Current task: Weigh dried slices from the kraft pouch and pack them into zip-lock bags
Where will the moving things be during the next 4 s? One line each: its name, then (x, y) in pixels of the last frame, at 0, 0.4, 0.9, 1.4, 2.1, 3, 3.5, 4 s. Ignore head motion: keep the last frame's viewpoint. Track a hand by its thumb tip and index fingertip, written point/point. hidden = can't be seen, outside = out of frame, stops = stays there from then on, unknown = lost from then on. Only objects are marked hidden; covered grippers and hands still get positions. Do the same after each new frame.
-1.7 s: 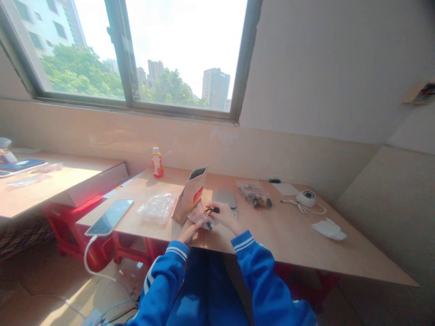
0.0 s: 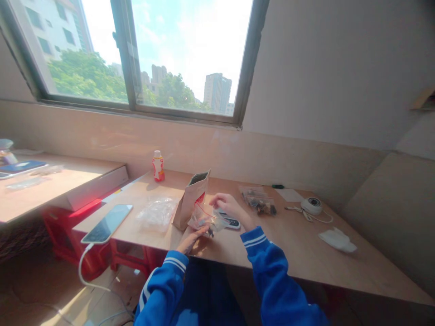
clear zip-lock bag: (205, 218) (202, 220) (210, 226) (212, 232) (215, 229) (213, 226) (215, 221) (212, 220)
brown dried slice: hidden hidden hidden hidden hidden (217, 219) (204, 170) hidden
right hand: (218, 203)/(210, 204) (210, 223)/(208, 227) (211, 227)/(209, 225) (209, 238)/(205, 227) (208, 223)/(206, 223) (221, 214)/(217, 218) (210, 169)/(208, 164) (216, 179)/(211, 173)

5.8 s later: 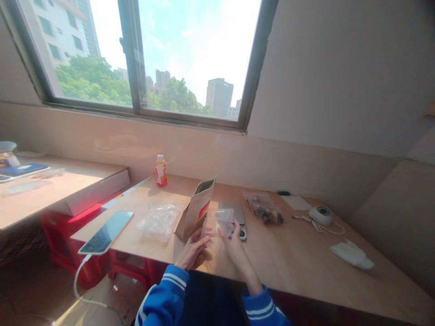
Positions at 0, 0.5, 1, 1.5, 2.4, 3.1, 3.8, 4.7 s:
clear zip-lock bag: (223, 223) (216, 248) (221, 248) (145, 241) (163, 217) (161, 222) stops
clear zip-lock bag: (266, 211) (266, 211) (266, 211) (266, 211) (287, 253) (224, 254) (238, 255) (225, 249)
left hand: (210, 237)/(212, 230) (206, 235)/(210, 234) (208, 235)/(208, 237) (140, 236)/(140, 232) (165, 222)/(165, 211) (210, 241)/(220, 264) (224, 247)/(229, 263) (232, 255)/(233, 257)

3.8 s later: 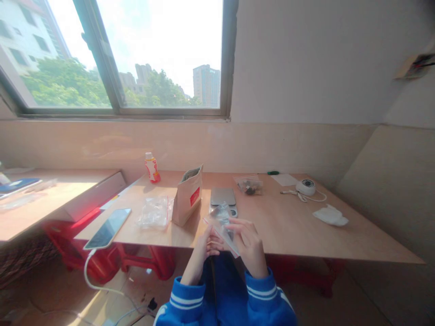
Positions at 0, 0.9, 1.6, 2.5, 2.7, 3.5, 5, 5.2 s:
clear zip-lock bag: (222, 228) (211, 225) (211, 232) (232, 228) (230, 229) (204, 217) stops
left hand: (212, 224)/(219, 237) (218, 230)/(221, 232) (216, 231)/(216, 238) (219, 234)/(222, 247) (221, 241)/(220, 230) (210, 226)/(208, 218) stops
right hand: (237, 230)/(226, 229) (221, 233)/(220, 230) (219, 233)/(215, 235) (251, 220)/(248, 219) (245, 220)/(242, 221) (210, 209)/(205, 206) (189, 182)/(181, 177) (208, 185)/(199, 184)

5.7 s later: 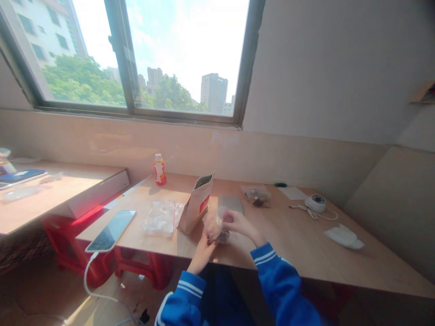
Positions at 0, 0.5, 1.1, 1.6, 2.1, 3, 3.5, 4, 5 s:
dark dried slice: hidden hidden hidden hidden hidden hidden (224, 231) (231, 193) hidden
left hand: (219, 238)/(212, 218) (217, 236)/(213, 222) (217, 234)/(212, 222) (221, 240)/(216, 224) (220, 237)/(216, 227) (215, 241)/(213, 224) (217, 240)/(212, 224) stops
right hand: (225, 224)/(221, 222) (213, 233)/(213, 231) (219, 223)/(220, 218) (219, 233)/(216, 228) (222, 180)/(223, 172) (222, 229)/(220, 228) (216, 238)/(215, 234) (229, 195)/(230, 191) (224, 203)/(219, 206)

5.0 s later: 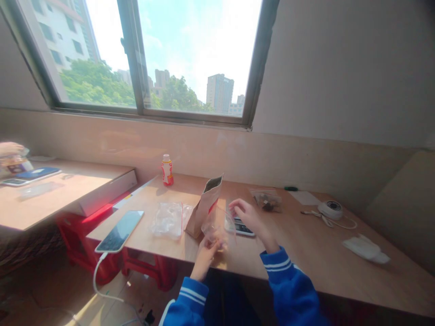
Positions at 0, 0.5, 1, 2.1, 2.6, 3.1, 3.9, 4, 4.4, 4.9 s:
clear zip-lock bag: (217, 232) (221, 235) (220, 232) (226, 227) (232, 242) (235, 245) (174, 233) (167, 232) (167, 218) (171, 216)
clear zip-lock bag: (267, 201) (267, 201) (267, 201) (267, 201) (267, 201) (267, 201) (267, 201) (267, 201) (266, 198) (275, 215)
left hand: (223, 240)/(221, 232) (227, 247)/(223, 232) (225, 246)/(220, 227) (225, 245)/(219, 226) (215, 227)/(219, 227) (215, 222)/(213, 223) unknown
right hand: (234, 208)/(229, 210) (224, 238)/(226, 243) (232, 231)/(235, 230) (229, 233)/(239, 221) (244, 248)/(243, 237) (250, 250)/(241, 245) (262, 227)/(262, 219) (262, 219)/(265, 208) (260, 212)/(260, 203) (280, 216)/(281, 216)

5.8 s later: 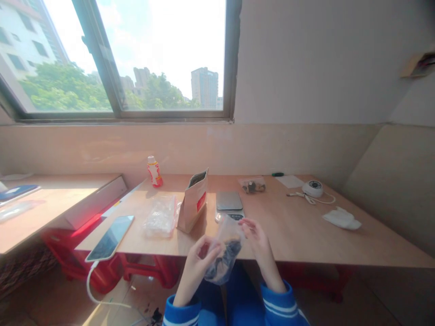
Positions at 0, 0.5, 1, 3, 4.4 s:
clear zip-lock bag: (224, 251) (226, 230) (218, 240) (208, 224) (208, 223)
left hand: (220, 246)/(219, 248) (235, 244)/(236, 237) (223, 237)/(225, 250) (218, 229)/(214, 219) (216, 229)/(214, 220)
right hand: (244, 224)/(242, 222) (233, 229)/(229, 230) (223, 238)/(222, 241) unknown

